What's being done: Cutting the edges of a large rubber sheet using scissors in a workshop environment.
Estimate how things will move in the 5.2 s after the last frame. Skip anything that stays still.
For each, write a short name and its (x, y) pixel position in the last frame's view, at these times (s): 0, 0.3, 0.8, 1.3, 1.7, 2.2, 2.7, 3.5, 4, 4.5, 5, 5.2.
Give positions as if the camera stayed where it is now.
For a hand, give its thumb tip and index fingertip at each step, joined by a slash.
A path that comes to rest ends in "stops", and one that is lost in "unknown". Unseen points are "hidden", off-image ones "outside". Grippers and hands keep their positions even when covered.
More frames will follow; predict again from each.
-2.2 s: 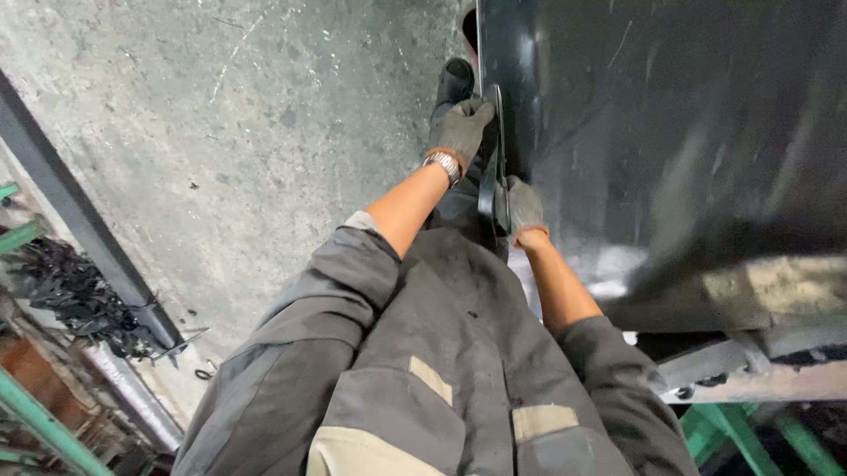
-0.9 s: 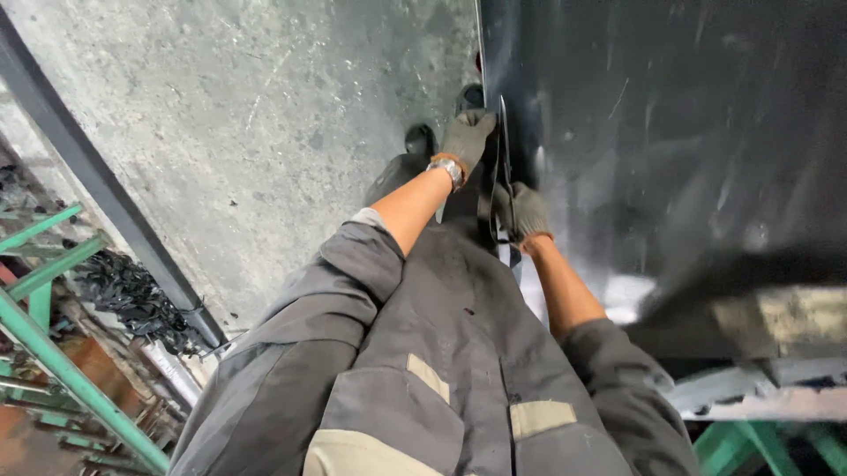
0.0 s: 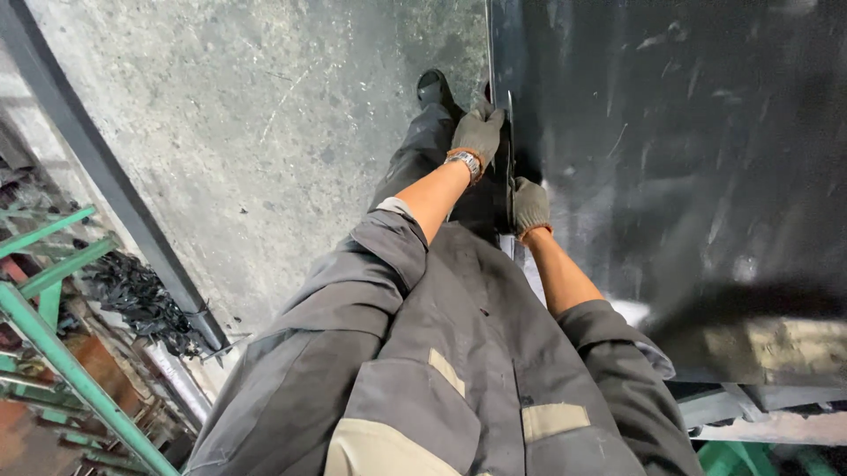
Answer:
large metal scissors with black handles: (511, 159) (511, 162) (516, 138) (510, 146) (506, 155) (514, 130) (514, 153) (521, 130) (522, 128) (518, 134) (521, 113) (519, 105)
long black rubber strip: (499, 185) (495, 185) (500, 184) (497, 177) (488, 184) (499, 168) (498, 178) (507, 174) (508, 167) (502, 161) stops
left hand: (502, 112)/(499, 119) (503, 114)/(499, 116) (506, 133)/(504, 136) (498, 92)/(492, 95) (496, 102)/(489, 102) (505, 121)/(497, 120) (505, 94)/(502, 103) (510, 119)/(506, 125) (513, 119)/(508, 124) (511, 74)/(505, 86) (512, 82)/(507, 95) (512, 86)/(513, 99)
right hand: (503, 179)/(510, 186) (499, 183)/(510, 189) (504, 160)/(509, 169) (497, 171)/(503, 178) (495, 177)/(505, 186) (506, 158)/(513, 167) (504, 175)/(511, 183) (514, 159)/(519, 164) (513, 154)/(515, 163) (506, 159)/(514, 163) (513, 142)/(512, 154) (511, 132)/(518, 140)

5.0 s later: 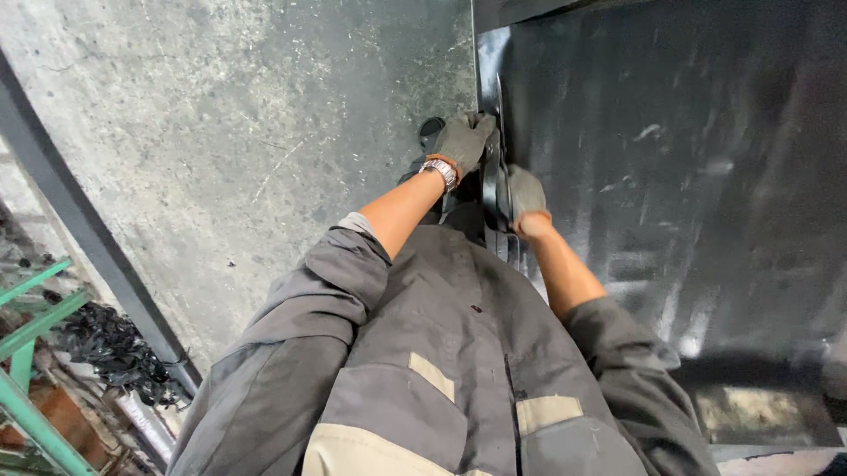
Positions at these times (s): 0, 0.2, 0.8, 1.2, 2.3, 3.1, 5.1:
large metal scissors with black handles: (503, 145) (501, 139) (501, 144) (500, 145) (500, 113) (603, 177) (603, 177)
long black rubber strip: (491, 192) (491, 186) (491, 181) (484, 173) (486, 147) (496, 191) (787, 127)
left hand: (493, 118)/(489, 130) (493, 121)/(495, 133) (487, 92)/(485, 100) (486, 91)/(486, 100) (486, 65)/(483, 70) (519, 163)/(523, 145) (575, 256)/(560, 227)
right hand: (498, 171)/(498, 184) (496, 163)/(502, 171) (493, 168)/(502, 174) (492, 169)/(503, 176) (504, 139)/(504, 144) (520, 227)/(539, 184) outside

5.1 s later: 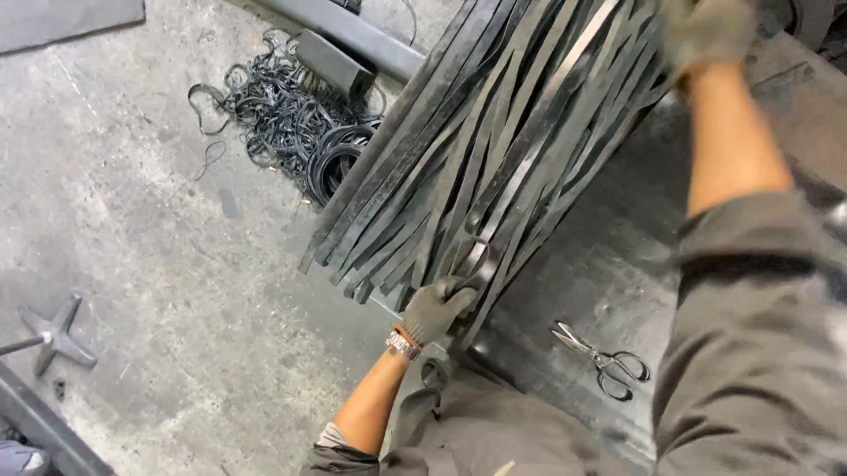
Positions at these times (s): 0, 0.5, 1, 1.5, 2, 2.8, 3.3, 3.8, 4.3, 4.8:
large metal scissors with black handles: (601, 358) (601, 358) (601, 358) (566, 223) (507, 321) (581, 339) (564, 360) (538, 352) (549, 354) (518, 350)
long black rubber strip: (532, 156) (486, 140) hidden hidden hidden hidden hidden hidden hidden hidden
left hand: (470, 297)/(465, 293) (432, 296)/(431, 305) (417, 315)/(421, 321) (415, 358)/(417, 364) (454, 348)/(454, 352) (518, 371)/(515, 363) (507, 352)/(510, 347) (482, 323)/(486, 330) (500, 333)/(502, 332) (503, 333)/(510, 339)
right hand: outside/(685, 16) (578, 298)/(586, 297) (588, 260)/(601, 251) (560, 256)/(577, 260) (513, 343)/(509, 349) (610, 377)/(619, 361) (590, 376)/(614, 374) (561, 369)/(583, 372) (574, 367)/(594, 379) (539, 365)/(568, 362)

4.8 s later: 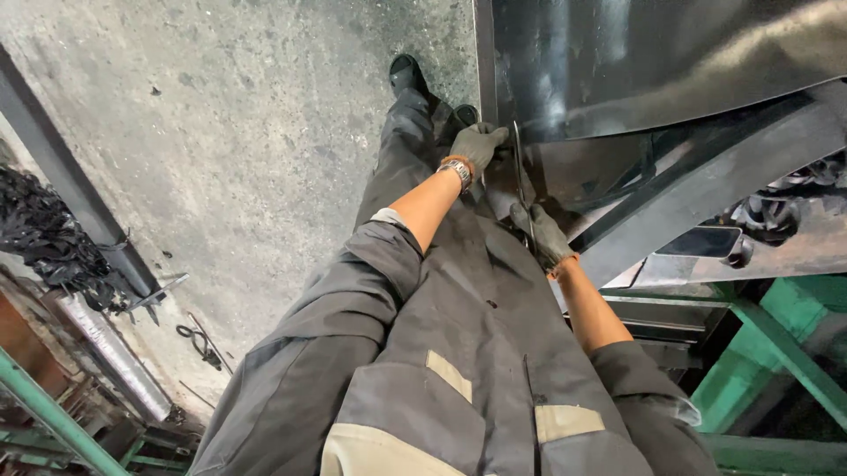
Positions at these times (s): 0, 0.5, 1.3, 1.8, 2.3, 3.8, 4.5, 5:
large metal scissors with black handles: (521, 192) (521, 181) (517, 175) (516, 174) (515, 174) (511, 142) (506, 135) (518, 124)
left hand: (507, 130)/(501, 137) (507, 127)/(503, 133) (506, 129)/(500, 131) (505, 132)/(500, 135) (505, 130)/(503, 135) (503, 101)/(500, 109) (497, 109)/(494, 118) (511, 95)/(505, 111)
right hand: (513, 207)/(524, 210) (508, 195)/(522, 203) (503, 188)/(517, 199) (503, 189)/(517, 201) (501, 196)/(515, 198) (501, 168)/(509, 171) (505, 163)/(512, 164) (521, 148)/(517, 152)

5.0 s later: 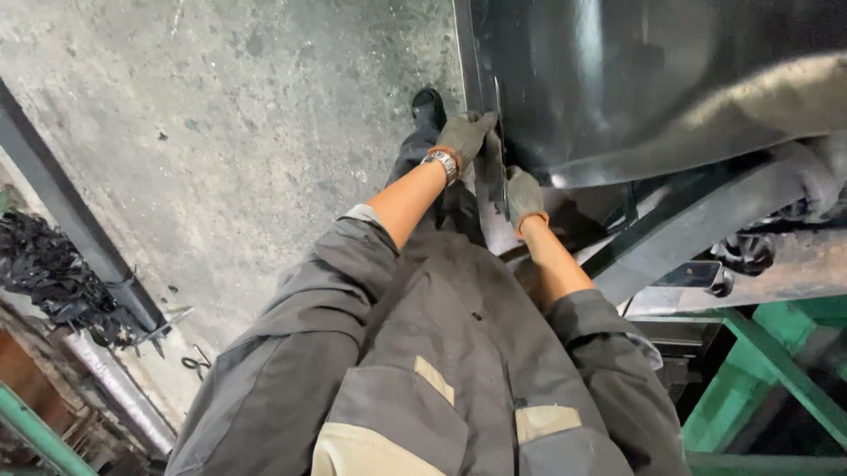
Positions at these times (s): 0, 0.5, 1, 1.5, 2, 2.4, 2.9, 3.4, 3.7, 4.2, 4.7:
large metal scissors with black handles: (503, 145) (505, 173) (504, 171) (506, 156) (497, 157) (499, 165) (498, 171) (494, 137) (492, 146) (489, 151) (497, 118)
long black rubber strip: (491, 161) (491, 178) (494, 181) (492, 185) (487, 191) (487, 184) (485, 184) (482, 175) (480, 174) (477, 175) (485, 166)
left hand: (494, 118)/(490, 133) (494, 122)/(486, 124) (491, 132)/(488, 136) (495, 150)/(491, 160) (490, 151)/(485, 160) (490, 111)/(479, 112) (487, 113)/(484, 120) (491, 120)/(480, 130) (482, 88)/(476, 96) (478, 95)/(473, 99) (491, 105)/(489, 114)
right hand: (506, 168)/(503, 172) (498, 195)/(506, 194) (493, 193)/(504, 197) (499, 181)/(505, 188) (493, 179)/(500, 189) (489, 185)/(500, 194) (485, 185)/(500, 197) (490, 160)/(497, 173) (483, 169)/(494, 178) (488, 168)/(493, 178) (488, 141)/(492, 150)

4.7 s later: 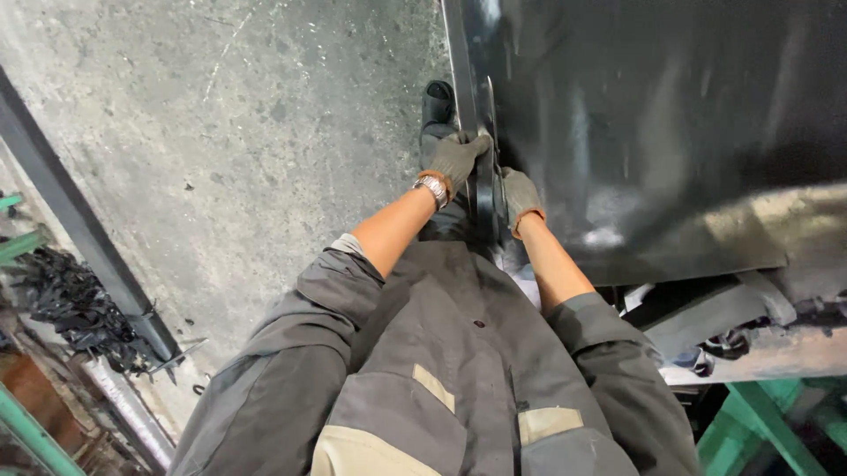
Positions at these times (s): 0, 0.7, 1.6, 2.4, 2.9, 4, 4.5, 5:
large metal scissors with black handles: (496, 148) (501, 159) (508, 153) (503, 189) (505, 170) (508, 155) (504, 163) (509, 170)
long black rubber strip: (484, 192) (487, 192) (493, 193) (492, 210) (494, 206) (497, 195) stops
left hand: (489, 136)/(487, 144) (485, 105)/(484, 114) (499, 124)/(494, 135) (493, 147)/(490, 154) (500, 151)/(494, 156) (502, 144)/(502, 151) (495, 109)/(491, 119) (499, 118)/(493, 122)
right hand: (488, 169)/(492, 177) (496, 177)/(501, 187) (507, 183)/(510, 188) (496, 208)/(508, 216) (488, 196)/(502, 197) (501, 191)/(512, 190) (499, 188)/(505, 191) (496, 193)/(506, 198)

